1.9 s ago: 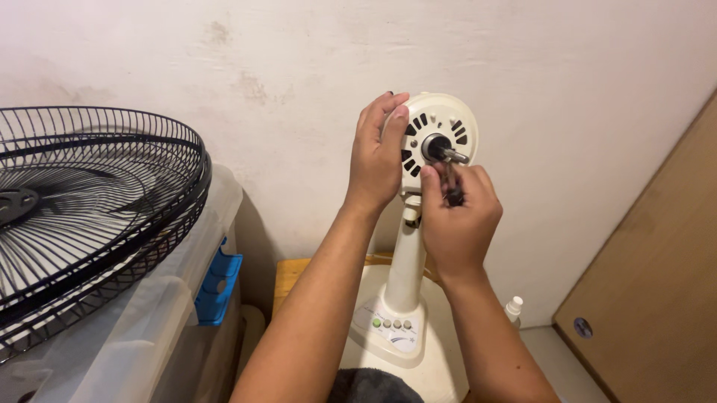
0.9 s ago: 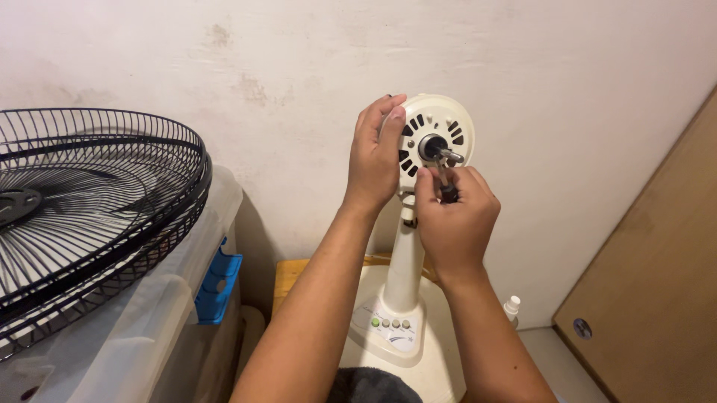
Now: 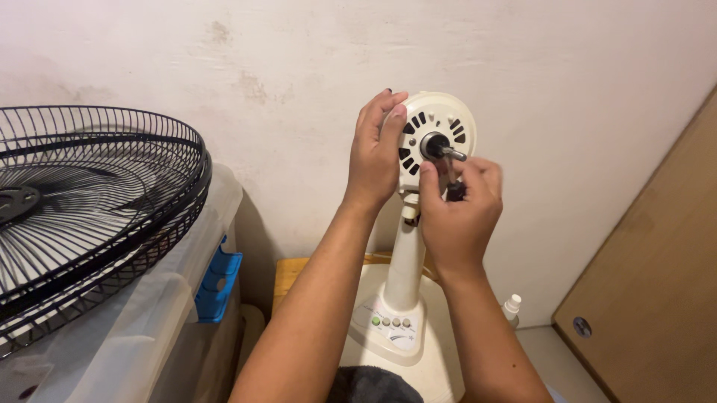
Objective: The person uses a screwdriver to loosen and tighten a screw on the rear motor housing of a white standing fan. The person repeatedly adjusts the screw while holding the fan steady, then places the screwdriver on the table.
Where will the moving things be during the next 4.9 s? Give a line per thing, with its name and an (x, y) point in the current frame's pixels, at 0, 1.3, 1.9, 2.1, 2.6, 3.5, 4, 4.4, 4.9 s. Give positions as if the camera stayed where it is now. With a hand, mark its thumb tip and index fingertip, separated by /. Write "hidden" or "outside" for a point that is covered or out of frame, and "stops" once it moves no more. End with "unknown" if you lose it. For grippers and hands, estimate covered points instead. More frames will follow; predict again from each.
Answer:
right hand: (424, 166)/(442, 164) (427, 163)/(450, 129) (425, 171)/(438, 164) (425, 170)/(434, 169) (424, 167)/(436, 178) (422, 167)/(432, 171) stops

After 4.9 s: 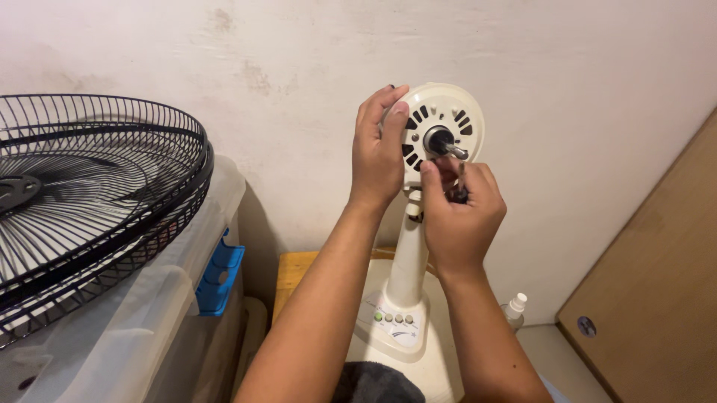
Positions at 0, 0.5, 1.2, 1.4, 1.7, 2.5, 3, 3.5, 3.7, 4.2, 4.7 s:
black-handled screwdriver: (458, 193) (457, 191) (459, 189) (459, 190) (464, 191) (552, 160) (505, 138) (506, 141) (516, 145) (518, 155) (515, 159)
left hand: (400, 107)/(406, 91) (398, 106)/(404, 91) (398, 108)/(403, 92) (396, 108)/(403, 92) (399, 107)/(404, 90) (433, 170)/(394, 77) (441, 196)/(407, 79) (440, 198)/(404, 81) (442, 199)/(404, 82) (447, 191)/(402, 82) (445, 191)/(400, 84)
right hand: (428, 165)/(439, 163) (428, 165)/(441, 163) (428, 166)/(441, 171) (428, 166)/(437, 170) (426, 169)/(440, 170) (510, 155)/(544, 97) (468, 122)/(480, 82) (473, 126)/(482, 83) (480, 134)/(489, 92) (480, 151)/(486, 105) (479, 150)/(483, 109)

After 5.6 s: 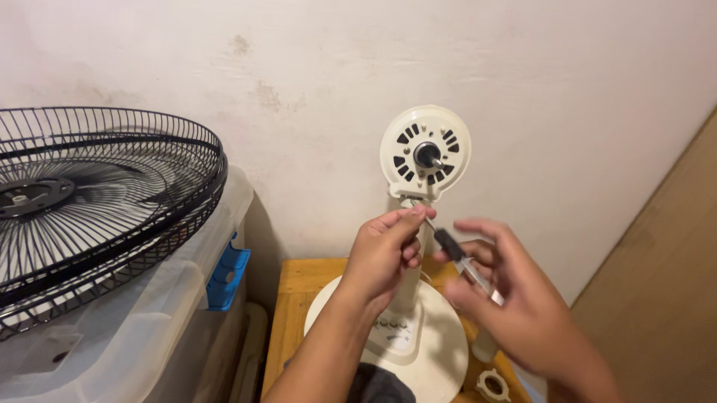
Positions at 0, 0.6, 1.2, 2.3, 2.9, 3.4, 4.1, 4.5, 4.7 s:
black-handled screwdriver: (453, 249) (453, 214) (443, 214) (434, 208) (427, 200) (428, 201) (423, 198) (425, 198) (431, 195)
left hand: (420, 209)/(435, 216) (403, 205)/(396, 196) (395, 204)/(381, 192) (426, 172)/(444, 189) (414, 175)/(434, 185) (415, 165)/(426, 188) (414, 166)/(423, 193) (417, 167)/(428, 187) (421, 173)/(430, 199)
right hand: (447, 286)/(452, 226) (443, 221)/(452, 200) (435, 219)/(445, 201) (438, 250)/(447, 262) (446, 219)/(429, 240) (444, 227)/(431, 245) (436, 214)/(419, 231) (438, 209)/(418, 226) (420, 195)/(431, 211)

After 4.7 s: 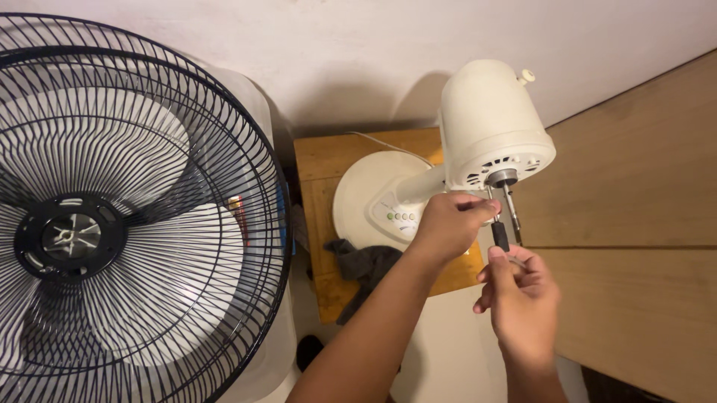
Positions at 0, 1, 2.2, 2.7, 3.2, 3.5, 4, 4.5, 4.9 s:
black-handled screwdriver: (500, 235) (495, 234) (515, 250) (507, 246) (510, 247) (499, 238) (502, 234) (506, 245) (500, 248)
left hand: (495, 205)/(491, 215) (492, 201)/(490, 207) (516, 216)/(514, 224) (507, 221)/(507, 229) (569, 99)/(515, 63) (582, 146)/(532, 61) (579, 141)/(530, 62) (577, 144)/(527, 65) (574, 144)/(526, 66)
right hand: (496, 252)/(496, 252) (503, 243)/(483, 245) (527, 249)/(497, 253) (514, 250)/(498, 251) (506, 252)/(491, 266) (501, 247)/(483, 247) (500, 245)/(498, 241) (497, 251)/(497, 249) (509, 244)/(498, 249)

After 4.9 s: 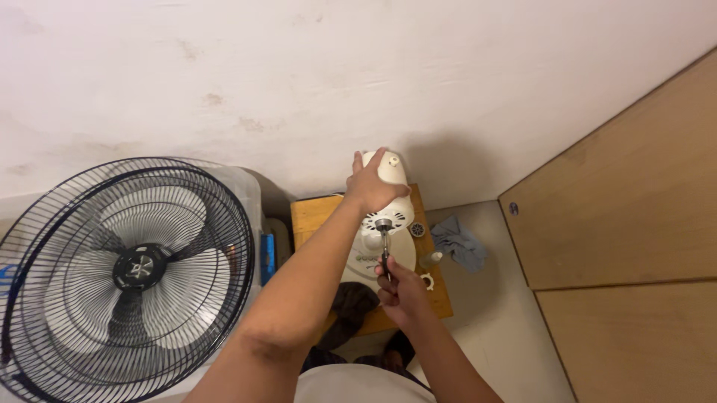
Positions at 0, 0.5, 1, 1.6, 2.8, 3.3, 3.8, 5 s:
black-handled screwdriver: (385, 263) (386, 255) (384, 257) (384, 259) (383, 254) (383, 254) (384, 253) (429, 283)
right hand: (393, 260)/(383, 264) (385, 261)/(385, 261) (388, 255)/(377, 258) (388, 258)/(375, 255) (381, 256)/(372, 260) (381, 255)/(371, 259) (383, 256)/(376, 259) (428, 291)/(418, 289)

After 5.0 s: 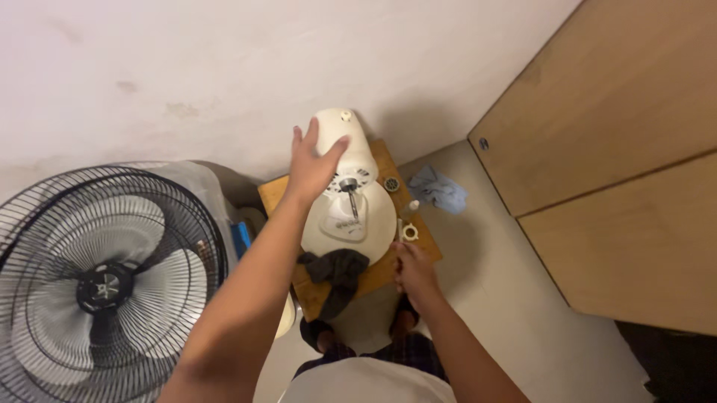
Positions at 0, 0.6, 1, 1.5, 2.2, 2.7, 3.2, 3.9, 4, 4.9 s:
black-handled screwdriver: (400, 240) (457, 243) (436, 236) (416, 237) stops
left hand: (346, 141)/(312, 121) (337, 187)/(324, 180) (363, 262)/(357, 260) (383, 269)/(379, 269) (390, 268)/(387, 268) (410, 255)/(401, 243) (410, 245)/(406, 237) (409, 241)/(409, 241) stops
right hand: (400, 248)/(391, 248) (448, 248)/(451, 249) (429, 239)/(432, 238) (414, 238)/(413, 235) stops

